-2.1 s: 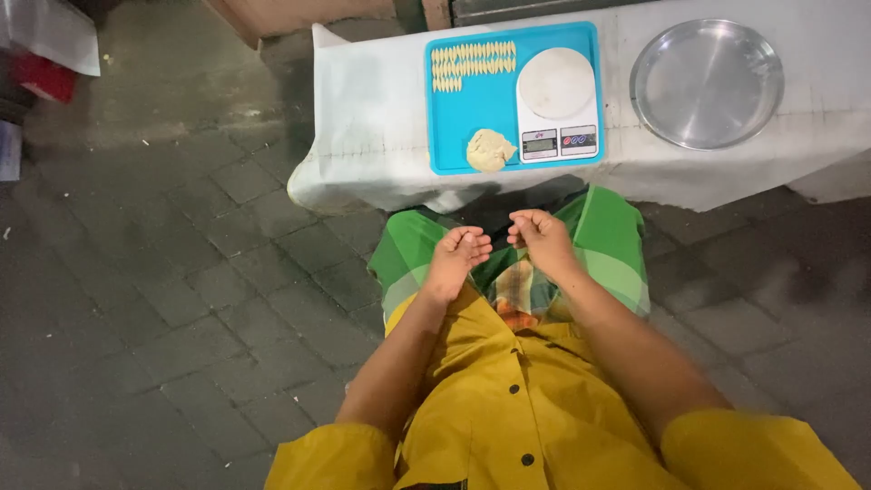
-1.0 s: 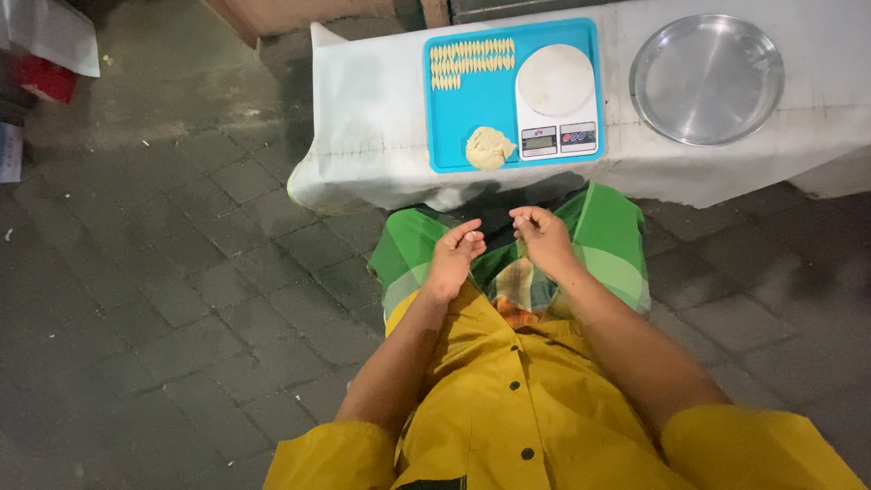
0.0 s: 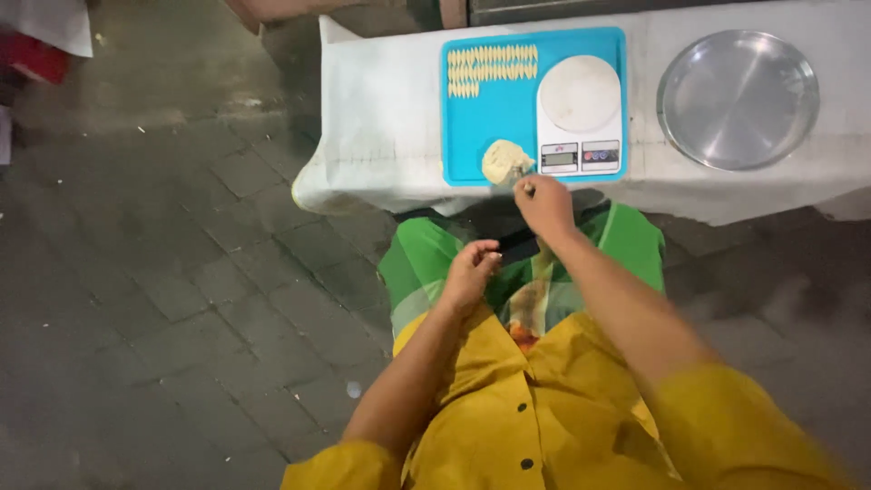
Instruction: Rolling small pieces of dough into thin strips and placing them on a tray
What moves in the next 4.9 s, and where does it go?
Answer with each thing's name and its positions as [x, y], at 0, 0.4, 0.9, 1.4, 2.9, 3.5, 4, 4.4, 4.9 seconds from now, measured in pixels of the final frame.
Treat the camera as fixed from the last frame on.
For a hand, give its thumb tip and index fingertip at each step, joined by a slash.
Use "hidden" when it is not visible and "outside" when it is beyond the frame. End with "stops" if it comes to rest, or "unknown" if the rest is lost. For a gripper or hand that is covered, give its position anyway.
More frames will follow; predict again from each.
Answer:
right hand: [520, 189]/[521, 189] [526, 177]/[524, 160] [538, 249]/[530, 244] [534, 249]/[531, 248] [557, 242]/[546, 231] [551, 243]/[538, 235] [562, 240]/[548, 233] [545, 243]/[538, 234] [552, 240]/[543, 230]

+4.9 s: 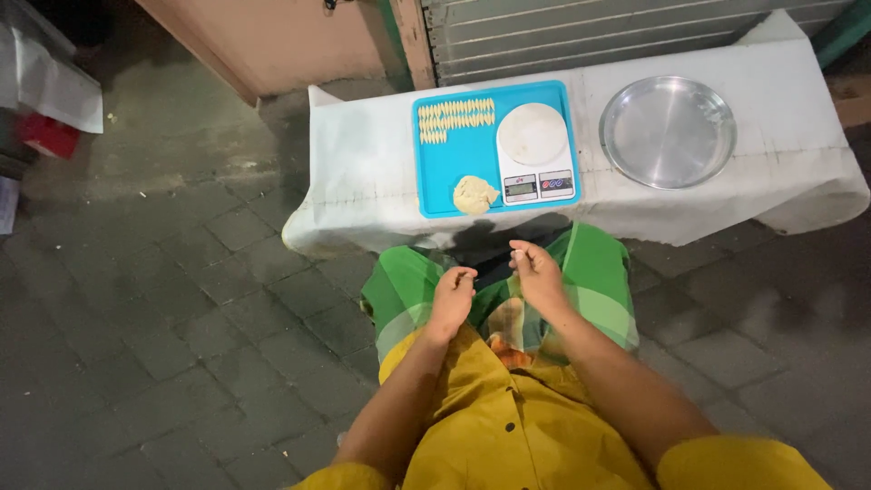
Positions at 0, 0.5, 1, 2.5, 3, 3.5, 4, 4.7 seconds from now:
small dough piece: [520, 255] [524, 253] [528, 256] [511, 257] [519, 253] [519, 254] [501, 255] hidden
small dough piece: [465, 276] [473, 280] [471, 280] [472, 273] [466, 273] [472, 275] [471, 244] [433, 249]
left hand: [467, 277]/[476, 273] [472, 279]/[477, 266] [471, 277]/[486, 273] [473, 272]/[479, 270] [464, 271]/[474, 262] [470, 273]/[480, 267] [471, 240]/[483, 236] [422, 253]/[439, 252]
right hand: [520, 253]/[512, 245] [526, 253]/[514, 247] [528, 252]/[514, 250] [510, 257]/[504, 255] [522, 253]/[509, 244] [521, 253]/[512, 250] [504, 261]/[498, 247] [466, 335]/[455, 292]

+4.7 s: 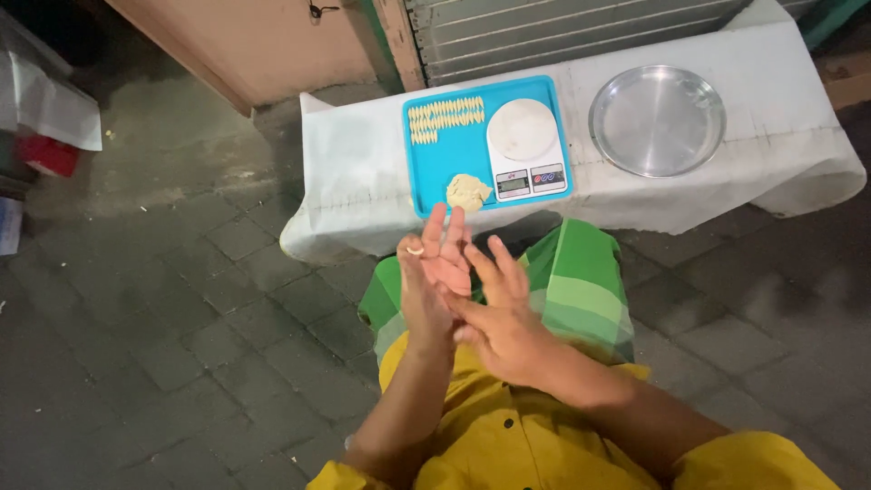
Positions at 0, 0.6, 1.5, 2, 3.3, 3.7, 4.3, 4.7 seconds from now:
small dough piece: hidden hidden hidden hidden [434, 219] [453, 156] [443, 148] [439, 149]
small dough piece: [415, 250] [465, 266] [435, 248] [434, 236] [425, 225] [434, 229] [446, 234] [454, 237]
left hand: [404, 255]/[421, 253] [432, 264]/[450, 248] [400, 312]/[446, 262] [400, 295]/[455, 256] [406, 227]/[424, 225] [450, 232]/[456, 229] stops
right hand: [450, 333]/[439, 291] [495, 256]/[491, 177] [402, 296]/[489, 199] [398, 266]/[472, 193] [449, 231]/[448, 225] [457, 154]/[461, 155] [452, 150]/[456, 150] [462, 149]/[459, 152]

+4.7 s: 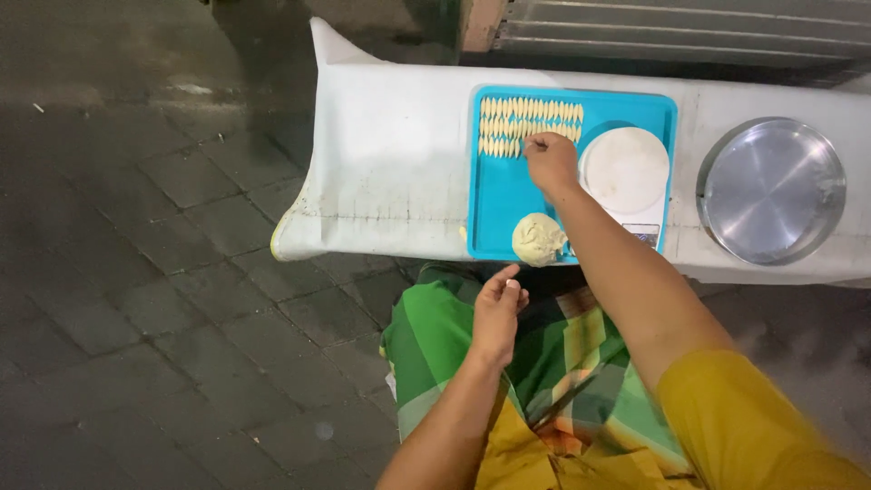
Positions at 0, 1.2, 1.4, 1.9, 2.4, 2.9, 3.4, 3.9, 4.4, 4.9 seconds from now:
small dough piece: [513, 283] hidden hidden [589, 450] [525, 330] [516, 157] [509, 146] [512, 144] [514, 153] [514, 153]
left hand: [513, 284]/[518, 269] outside/[606, 440] outside/[648, 446] [483, 387]/[599, 328] [463, 293]/[521, 254] [486, 272]/[514, 271] [490, 272]/[515, 271] [491, 270]/[514, 271] [528, 275]/[511, 253] [543, 257]/[539, 227]
right hand: [532, 144]/[525, 144] outside [609, 478]/[668, 412] [618, 389]/[616, 377] [531, 328]/[524, 314] [516, 147]/[521, 143] [515, 141]/[516, 136] [519, 142]/[517, 140] [556, 226]/[554, 218] [535, 250]/[536, 237]

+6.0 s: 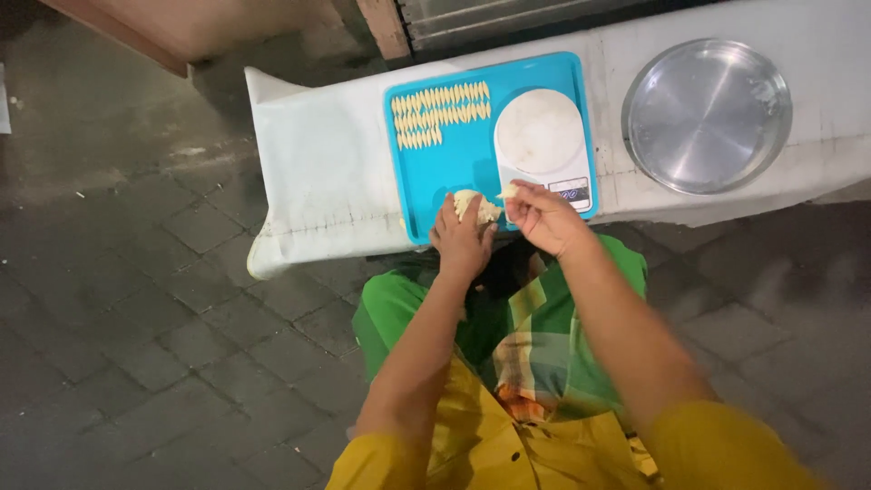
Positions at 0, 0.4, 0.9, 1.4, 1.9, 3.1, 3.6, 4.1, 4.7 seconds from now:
small dough piece: [509, 192] [548, 122] [551, 117] [498, 211] [486, 340] [494, 329] [538, 279] [539, 282] [496, 321]
small dough piece: hidden hidden hidden hidden hidden hidden [462, 226] [464, 267] [465, 318]
left hand: [493, 223]/[477, 195] [494, 284]/[478, 250] [485, 305]/[481, 290] [468, 293]/[471, 275] [497, 334]/[496, 322] [480, 317]/[483, 316] [462, 228]/[462, 223] [471, 233]/[463, 217] [464, 318]/[470, 308]
right hand: [519, 189]/[517, 181] [569, 135]/[567, 126] [549, 128]/[552, 118] [509, 223]/[505, 203] [515, 357]/[500, 351] [495, 347]/[486, 335] [533, 288]/[533, 273] [530, 293]/[534, 276] [495, 328]/[493, 315]

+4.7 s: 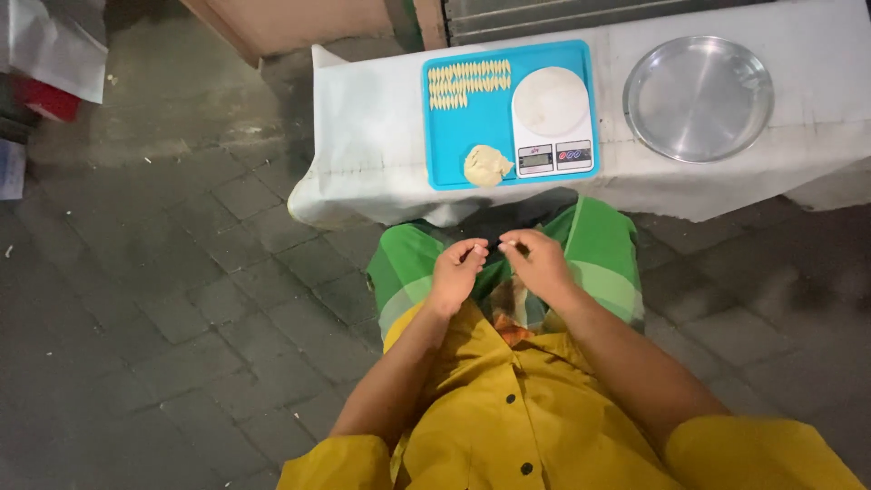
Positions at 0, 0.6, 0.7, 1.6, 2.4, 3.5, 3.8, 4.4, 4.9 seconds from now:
small dough piece: [505, 244] [515, 239] [518, 237] [490, 255] [489, 163] [521, 240] stops
right hand: [504, 249]/[503, 238] [518, 241]/[515, 251] [519, 240]/[515, 247] [491, 259]/[488, 248] [490, 164]/[492, 165] [520, 242]/[508, 238] [521, 239]/[509, 232] [508, 243]/[503, 234] [516, 236]/[517, 226]

